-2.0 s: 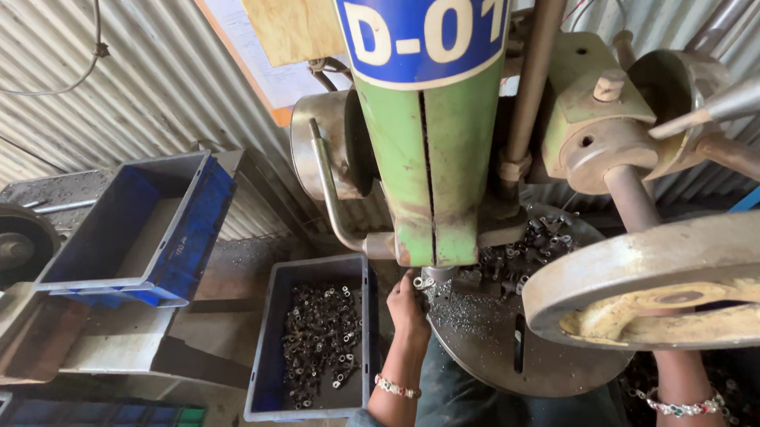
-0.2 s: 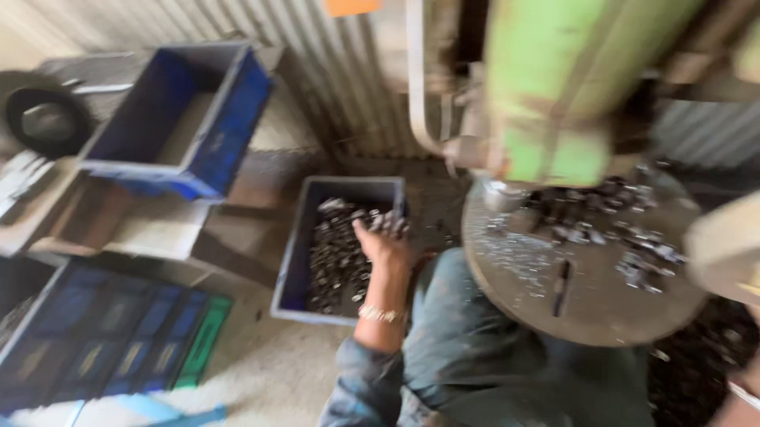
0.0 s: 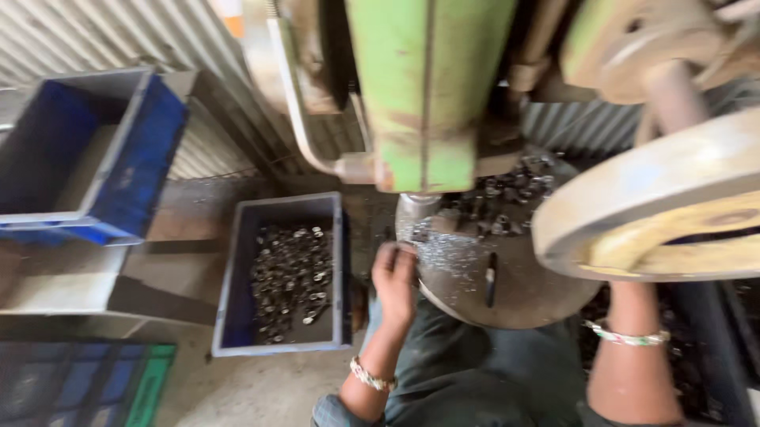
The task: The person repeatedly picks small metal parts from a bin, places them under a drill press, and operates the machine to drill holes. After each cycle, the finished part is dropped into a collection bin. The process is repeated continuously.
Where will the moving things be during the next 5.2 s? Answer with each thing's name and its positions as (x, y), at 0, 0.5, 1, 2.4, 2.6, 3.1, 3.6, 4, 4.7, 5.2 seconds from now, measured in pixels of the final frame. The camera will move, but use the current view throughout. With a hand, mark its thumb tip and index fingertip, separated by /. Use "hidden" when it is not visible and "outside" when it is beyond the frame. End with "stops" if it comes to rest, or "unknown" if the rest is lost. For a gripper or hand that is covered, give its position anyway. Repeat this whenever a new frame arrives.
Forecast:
drill press feed lever: (645, 130) (645, 123) (646, 115) hidden (629, 120) (657, 126) (636, 129) (636, 138) (636, 156) (650, 134)
small metal rocker part: hidden hidden (419, 246) (407, 213) (408, 213) (401, 212) (411, 220) (415, 213) hidden hidden
small metal rocker part: hidden hidden (550, 253) (550, 253) (550, 253) (550, 253) (550, 253) (550, 253) (494, 261) (459, 267)
left hand: (408, 250)/(414, 250) (550, 281)/(551, 267) (416, 242)/(418, 236) (408, 214)/(405, 204) (401, 214)/(402, 209) (396, 203)/(398, 211) (408, 208)/(412, 216) (404, 197)/(405, 204) (544, 277)/(548, 258) (470, 270)/(465, 261)
right hand: (616, 202)/(627, 196) (598, 196)/(619, 180) (590, 199)/(612, 174) (595, 53)/(599, 24) (592, 117)/(594, 113) (621, 194)/(616, 191) (597, 128)/(598, 127) (591, 119)/(587, 120) (594, 204)/(618, 178) (592, 198)/(626, 164)

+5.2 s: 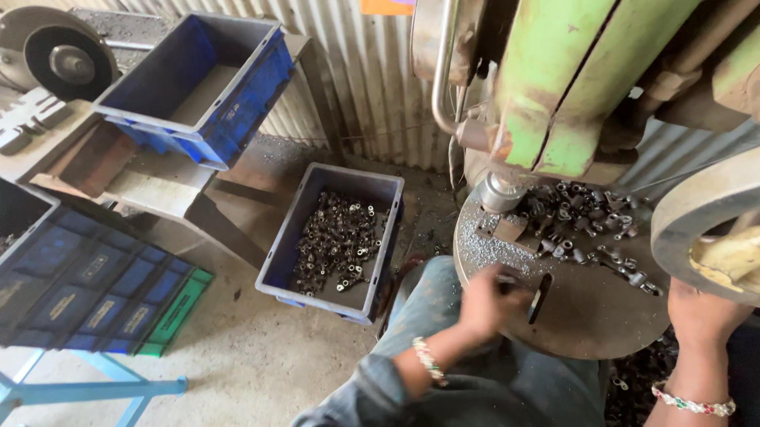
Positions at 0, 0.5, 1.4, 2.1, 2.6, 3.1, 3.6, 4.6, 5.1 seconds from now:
drill press feed lever: outside outside (731, 173) (758, 194) outside outside outside (742, 222) (740, 232)
small metal rocker part: (508, 282) (470, 223) (468, 220) (466, 216) (470, 216) (474, 232) (484, 218) hidden hidden
left hand: (518, 289)/(515, 279) (466, 218)/(465, 211) (473, 217)/(475, 213) (449, 201)/(447, 217) (463, 201)/(456, 216) (478, 217)/(481, 224) (487, 204)/(489, 215) (574, 271)/(577, 248) (550, 288)/(554, 270)
right hand: (677, 253)/(729, 228) (685, 265)/(723, 255) (704, 144)/(705, 145) (679, 274)/(730, 247) (699, 271)/(720, 262) (719, 258)/(704, 255) (711, 123)/(718, 114) (668, 254)/(723, 231) (675, 258)/(734, 234)

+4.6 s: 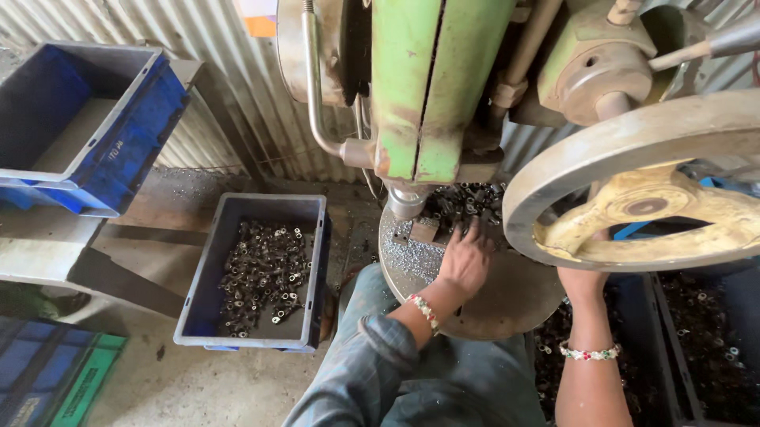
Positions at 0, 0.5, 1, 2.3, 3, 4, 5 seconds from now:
drill press feed lever: (597, 193) (599, 202) (627, 173) (619, 196) (596, 138) (619, 202) (622, 230)
small metal rocker part: hidden (462, 247) (406, 280) (396, 225) (397, 224) (392, 228) (347, 210)
left hand: (486, 258)/(485, 236) (469, 277)/(470, 260) (403, 277)/(409, 262) (387, 223)/(391, 216) (393, 221)/(395, 216) (388, 213)/(386, 224) (327, 206)/(341, 211)
right hand: (553, 229)/(587, 203) (559, 231)/(595, 204) (571, 225)/(590, 221) (568, 230)/(589, 224) (569, 126)/(568, 125) (581, 230)/(577, 230) (585, 224)/(576, 224)

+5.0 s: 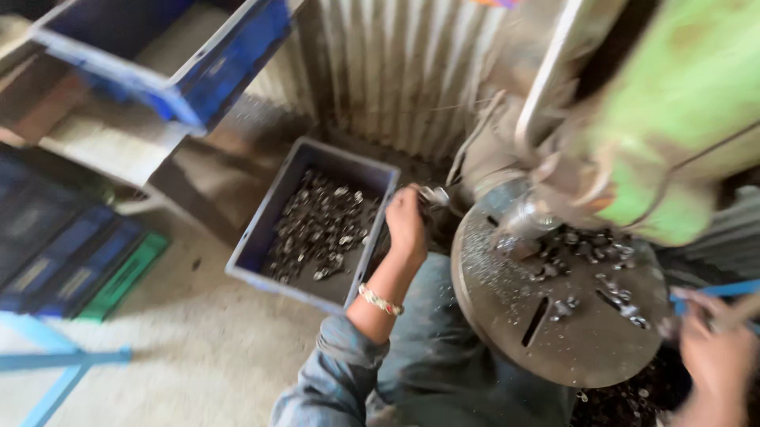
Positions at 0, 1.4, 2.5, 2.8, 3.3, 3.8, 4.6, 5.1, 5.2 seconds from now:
drill press feed lever: (739, 313) (752, 267) outside outside hidden hidden hidden outside outside
small metal rocker part: (563, 308) (464, 236) (487, 224) (485, 223) (465, 226) (474, 219) (495, 230) hidden hidden
left hand: (413, 185)/(425, 194) (468, 243)/(464, 230) (481, 222)/(483, 219) (481, 220)/(484, 217) (462, 203)/(458, 217) (478, 201)/(470, 211) (496, 208)/(496, 219) (460, 244)/(466, 247) (524, 287)/(524, 282)
right hand: (693, 291)/(680, 286) (686, 277)/(702, 280) (700, 249)/(704, 241) (718, 165)/(725, 163) (680, 283)/(712, 272) (683, 281)/(717, 268) (707, 189)/(702, 190) (678, 278)/(700, 283) (672, 270)/(704, 269)

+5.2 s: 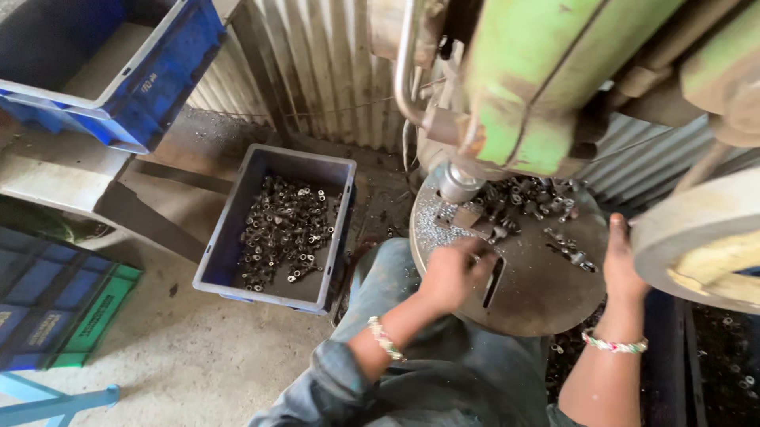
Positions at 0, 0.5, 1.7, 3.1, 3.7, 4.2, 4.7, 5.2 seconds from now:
drill press feed lever: (698, 173) hidden (685, 197) (709, 194) (703, 180) (697, 209) hidden hidden
small metal rocker part: hidden hidden (429, 192) (430, 193) (423, 197) (435, 207) (448, 204) hidden
left hand: (478, 253)/(479, 248) (504, 265)/(509, 247) (423, 187)/(425, 183) (419, 183)/(420, 184) (420, 179)/(417, 193) (438, 190)/(433, 201) (448, 184)/(445, 194) (345, 201)/(359, 207)
right hand: (613, 215)/(641, 210) (604, 219)/(627, 214) (616, 221)/(638, 224) (643, 231)/(640, 230) (630, 242)/(627, 243) (641, 224)/(634, 220) (606, 129)/(608, 131) (612, 239)/(623, 240)

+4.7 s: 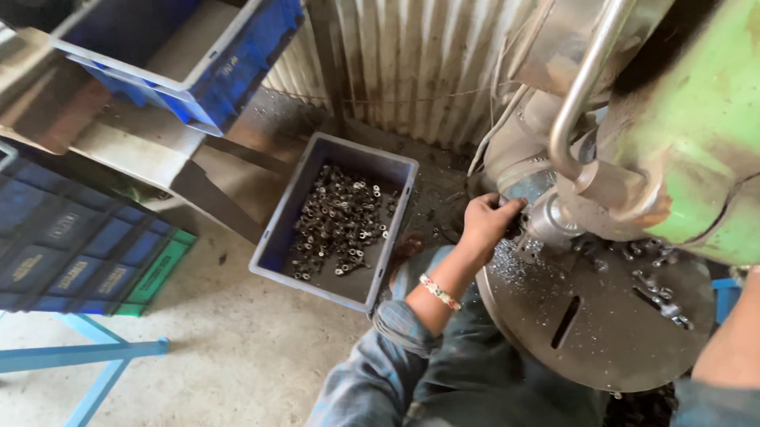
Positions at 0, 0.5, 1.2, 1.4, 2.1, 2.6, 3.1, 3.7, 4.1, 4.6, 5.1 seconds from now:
small metal rocker part: hidden hidden hidden hidden (493, 216) (512, 213) (522, 226) (518, 217) (499, 217) (514, 228) (521, 227)
left hand: (523, 201)/(517, 212) (410, 207)/(423, 215) (651, 305)/(676, 291) (643, 308)/(653, 296) (477, 222)/(480, 212) (508, 209)/(508, 200) (514, 220)/(522, 216) (510, 211)/(512, 207) (507, 197)/(499, 208) (516, 209)/(510, 220) (530, 205)/(525, 212)
right hand: (732, 165)/(734, 167) (715, 292)/(729, 295) (717, 271)/(742, 256) (714, 279)/(750, 261) (732, 272)/(755, 277) (741, 286)/outside outside outside outside/(755, 286) outside/(754, 285) (738, 151)/(747, 148)

